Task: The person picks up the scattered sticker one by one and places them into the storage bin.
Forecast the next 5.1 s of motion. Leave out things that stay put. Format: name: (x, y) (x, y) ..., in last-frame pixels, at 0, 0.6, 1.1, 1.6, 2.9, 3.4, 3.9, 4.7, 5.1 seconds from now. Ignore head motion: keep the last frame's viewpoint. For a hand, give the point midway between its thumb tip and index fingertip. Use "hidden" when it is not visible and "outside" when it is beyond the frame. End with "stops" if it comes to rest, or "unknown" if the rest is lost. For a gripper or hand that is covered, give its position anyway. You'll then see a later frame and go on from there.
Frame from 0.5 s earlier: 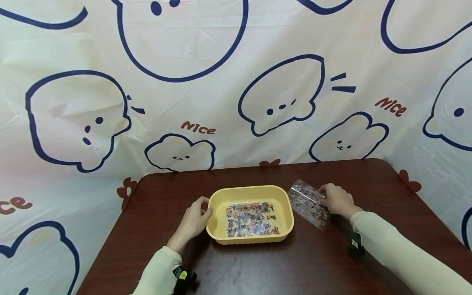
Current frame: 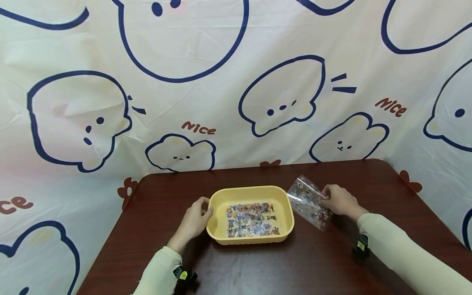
clear sticker sheet with cartoon figures: (307, 197) (309, 202) (310, 202) (311, 198) (315, 186) (313, 182) (307, 180) (296, 184) (291, 188)
right hand: (317, 201) (317, 198) (321, 200) (324, 200) (333, 187) (331, 181) (326, 181) (313, 184) (307, 186)

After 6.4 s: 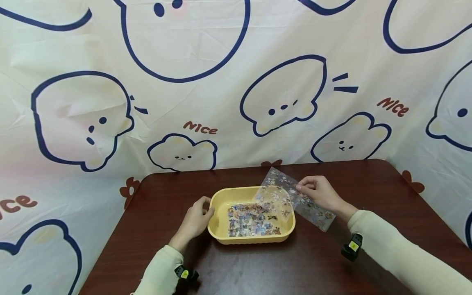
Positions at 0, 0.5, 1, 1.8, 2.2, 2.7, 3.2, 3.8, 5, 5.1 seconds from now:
clear sticker sheet with cartoon figures: (277, 193) (272, 199) (270, 202) (266, 209) (264, 214) (260, 217) (259, 218) (262, 217) (259, 220) (259, 220)
right hand: (292, 188) (286, 191) (283, 193) (274, 200) (270, 201) (268, 203) (269, 205) (269, 203) (268, 199) (269, 199)

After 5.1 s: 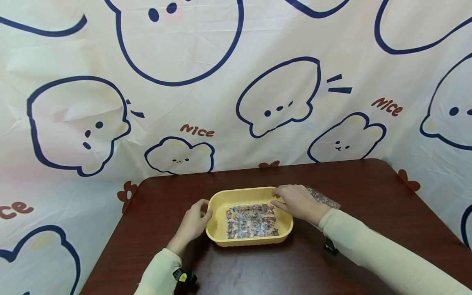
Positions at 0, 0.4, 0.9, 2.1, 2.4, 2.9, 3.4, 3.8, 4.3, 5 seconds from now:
right hand: (267, 200) (269, 201) (274, 198) (291, 196) (296, 196) (302, 197) (307, 198) (310, 198) (312, 200) (317, 202)

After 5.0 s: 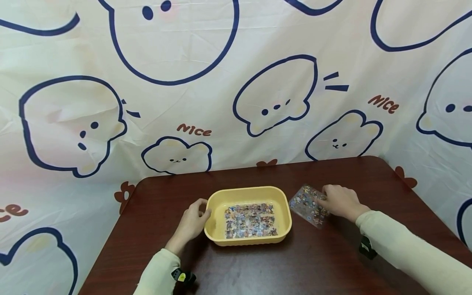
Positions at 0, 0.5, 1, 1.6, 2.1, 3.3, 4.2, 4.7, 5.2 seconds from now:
clear sticker sheet with cartoon figures: (313, 206) (313, 206) (312, 206) (312, 204) (311, 203) (315, 201) (317, 198) (316, 196) (314, 193)
right hand: (315, 200) (318, 204) (318, 203) (318, 204) (320, 200) (327, 193) (330, 191) (330, 189) (329, 186)

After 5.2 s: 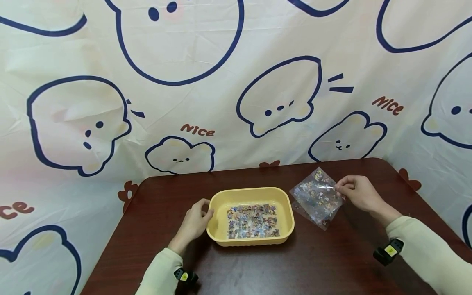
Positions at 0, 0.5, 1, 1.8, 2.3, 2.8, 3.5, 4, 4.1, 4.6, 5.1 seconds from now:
clear sticker sheet with cartoon figures: (317, 194) (314, 191) (305, 194) (292, 195) (283, 199) (276, 204) (269, 209) (265, 212) (265, 213) (262, 216) (258, 220)
right hand: (332, 187) (328, 184) (319, 188) (304, 194) (294, 199) (287, 202) (280, 205) (276, 206) (275, 207) (272, 208) (271, 210)

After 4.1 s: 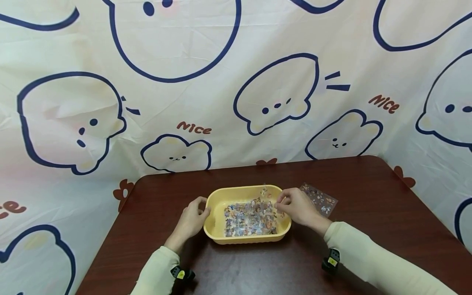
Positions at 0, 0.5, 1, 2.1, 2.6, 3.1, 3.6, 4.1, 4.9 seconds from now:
clear sticker sheet with cartoon figures: (262, 211) (259, 214) (255, 218) stops
right hand: (272, 205) (269, 206) (268, 208) (277, 197) (283, 194) (293, 190) (301, 189) (307, 192) (314, 195)

